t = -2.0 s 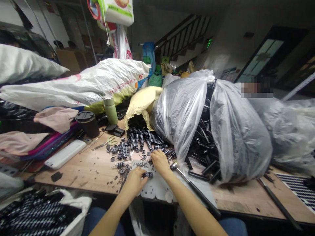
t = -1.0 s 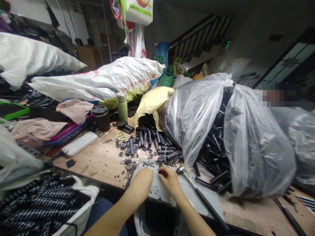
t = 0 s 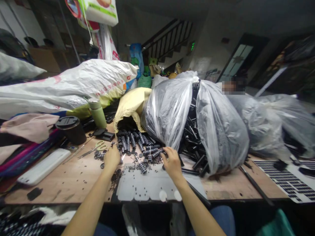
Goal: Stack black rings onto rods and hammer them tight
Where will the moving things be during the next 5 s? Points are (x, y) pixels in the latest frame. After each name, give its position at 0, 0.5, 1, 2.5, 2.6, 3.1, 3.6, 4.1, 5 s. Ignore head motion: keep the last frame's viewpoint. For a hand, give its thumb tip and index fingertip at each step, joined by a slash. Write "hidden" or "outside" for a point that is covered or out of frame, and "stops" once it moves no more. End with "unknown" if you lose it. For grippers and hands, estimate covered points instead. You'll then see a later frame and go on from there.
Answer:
hammer with black handle: (194, 189) (194, 189) (194, 189) (194, 189) (194, 189) (193, 188) (182, 197) (185, 193) (201, 190)
rod stacked with black rings: hidden (147, 173) (157, 168) (160, 179) (161, 183) (157, 179) (154, 182) (163, 186) hidden
black plastic strip: hidden (191, 149) (162, 179) (162, 178) (162, 181) (160, 178) (154, 180) (165, 186) hidden
left hand: (118, 149)/(116, 145) (153, 160)/(151, 160) (164, 171)/(160, 173) (162, 179)/(162, 170) (161, 184)/(163, 172) (154, 184)/(162, 177) (171, 202)/(164, 178) (161, 181)/(163, 179) (137, 163)/(136, 162)
right hand: (164, 153)/(164, 148) (187, 145)/(185, 147) (160, 193)/(161, 160) (159, 198)/(161, 169) (162, 195)/(163, 170) (190, 192)/(188, 194) (179, 199)/(175, 201) (183, 192)/(185, 199) (181, 161)/(180, 162)

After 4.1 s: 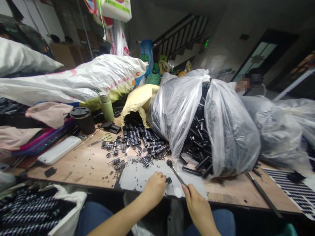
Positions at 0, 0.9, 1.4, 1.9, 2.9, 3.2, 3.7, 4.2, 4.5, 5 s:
hammer with black handle: (186, 187) (202, 182) (202, 182) (202, 182) (202, 182) (202, 182) (195, 185) (191, 195) (191, 194) (191, 191)
rod stacked with black rings: hidden (133, 151) (152, 170) (153, 174) (159, 183) (160, 182) (161, 176) (161, 174) (161, 176) (169, 189)
black plastic strip: hidden (186, 159) (164, 176) (173, 187) (162, 182) (162, 181) (164, 175) (163, 173) (161, 175) (172, 189)
left hand: (162, 174)/(164, 173) (140, 155)/(140, 154) (161, 175)/(161, 178) (162, 177)/(162, 167) (165, 165)/(166, 166) (166, 171)/(167, 167) (160, 179)/(168, 175) (160, 179)/(167, 173) (173, 193)/(169, 173) (167, 182)/(171, 176)
right hand: (184, 187)/(185, 194) (184, 159)/(183, 159) (165, 183)/(164, 182) (170, 191)/(174, 178) (159, 202)/(163, 163) (160, 194)/(164, 164) (192, 185)/(192, 186) (190, 200)/(189, 203) (185, 202)/(181, 198) (187, 194)/(188, 196)

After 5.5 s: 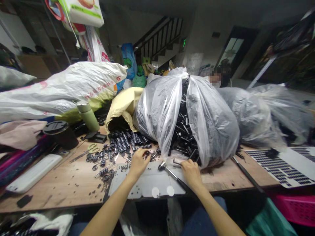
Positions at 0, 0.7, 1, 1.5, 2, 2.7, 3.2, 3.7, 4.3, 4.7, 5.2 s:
hammer with black handle: (180, 182) (180, 182) (180, 182) (180, 182) (180, 182) (178, 183) (163, 177) (169, 181) (159, 198) (149, 213) (173, 183)
rod stacked with black rings: (147, 155) (151, 177) (148, 175) (149, 187) (151, 188) (154, 178) (152, 180) (153, 179) (152, 180) (153, 181) hidden
black plastic strip: (181, 163) (158, 171) (160, 171) (151, 186) (152, 187) (156, 176) (154, 179) (155, 178) (151, 180) (151, 180) hidden
left hand: (149, 155)/(149, 152) (155, 175)/(156, 176) (151, 175)/(152, 170) (152, 168)/(158, 170) (155, 169)/(159, 174) (151, 182)/(158, 174) (151, 183)/(155, 176) (151, 185)/(156, 179) (169, 196)/(160, 175) (161, 192)/(160, 175) (144, 158)/(146, 156)
right hand: (181, 165)/(179, 166) (162, 166)/(155, 175) (156, 177)/(162, 166) (152, 204)/(152, 167) (153, 202)/(154, 168) (177, 180)/(177, 185) (159, 173)/(158, 176) (168, 176)/(168, 183) (168, 189)/(169, 199) (157, 201)/(158, 209) (174, 178)/(178, 182)

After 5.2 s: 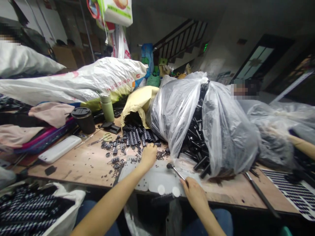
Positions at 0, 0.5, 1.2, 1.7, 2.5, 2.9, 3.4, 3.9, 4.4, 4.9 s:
hammer with black handle: (186, 182) (197, 179) (197, 179) (197, 179) (197, 179) (197, 179) (197, 179) (197, 179) (193, 185) (169, 195)
rod stacked with black rings: (150, 147) (147, 157) (151, 164) (157, 166) (149, 166) (155, 175) (156, 180) (161, 179) (159, 175) (158, 177)
black plastic strip: hidden hidden (159, 167) (166, 174) (172, 182) (163, 178) (159, 179) (163, 178) (162, 174) (159, 175)
left hand: (154, 155)/(156, 154) (152, 158)/(153, 156) (163, 165)/(158, 168) (167, 169)/(163, 170) (152, 162)/(151, 159) (158, 164)/(159, 160) (161, 166)/(161, 162) (161, 180)/(165, 170) (155, 179)/(163, 174) (163, 187)/(167, 174)
right hand: (181, 180)/(184, 185) (168, 149)/(164, 147) (160, 176)/(163, 151) (161, 189)/(167, 157) (167, 199)/(174, 167) (157, 204)/(165, 161) (154, 198)/(160, 161) (161, 189)/(164, 167) (186, 189)/(184, 196) (166, 193)/(165, 201)

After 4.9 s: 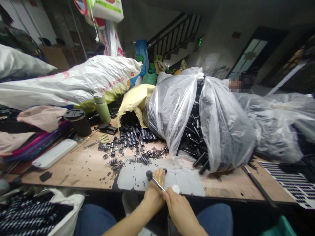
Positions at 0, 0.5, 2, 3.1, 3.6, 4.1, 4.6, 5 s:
hammer with black handle: (167, 194) (179, 176) (185, 173) stops
rod stacked with black rings: hidden (142, 138) (151, 162) (128, 173) (127, 160) (147, 173) (154, 180) (156, 182)
black plastic strip: hidden hidden (149, 164) (123, 161) (135, 162) (160, 173) (157, 179) (159, 180)
left hand: (163, 183)/(166, 170) (146, 141)/(143, 140) (157, 169)/(159, 161) (132, 174)/(131, 169) (136, 157)/(132, 163) (150, 160)/(153, 159) (157, 164)/(160, 162) (161, 165)/(161, 164)
right hand: (165, 189)/(165, 196) (178, 172)/(179, 176) (166, 186)/(169, 172) (132, 165)/(131, 167) (139, 168)/(138, 167) (155, 196)/(160, 157) (151, 203)/(160, 162) (157, 197)/(162, 163)

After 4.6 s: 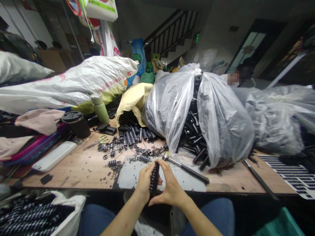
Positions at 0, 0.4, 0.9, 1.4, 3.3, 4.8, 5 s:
hammer with black handle: (186, 168) (186, 168) (187, 169) (185, 188) (189, 169) stops
rod stacked with black rings: (153, 180) (156, 181) (161, 175) (158, 172) hidden hidden hidden
black plastic strip: (156, 179) (159, 179) (164, 173) (161, 171) hidden hidden hidden
rod stacked with black rings: hidden hidden hidden hidden (156, 154) (156, 179) (156, 180)
black plastic strip: hidden hidden hidden hidden (177, 152) (159, 179) (159, 179)
left hand: (156, 163)/(159, 162) (160, 165)/(161, 163) (160, 179)/(167, 171) (158, 176)/(164, 170) (161, 154)/(159, 149) (159, 163)/(162, 166) (160, 164)/(162, 168)
right hand: (151, 203)/(159, 161) (157, 197)/(161, 162) (171, 175)/(174, 164) (188, 186)/(188, 195) (183, 151)/(182, 154) (159, 196)/(161, 161) (159, 196)/(160, 163)

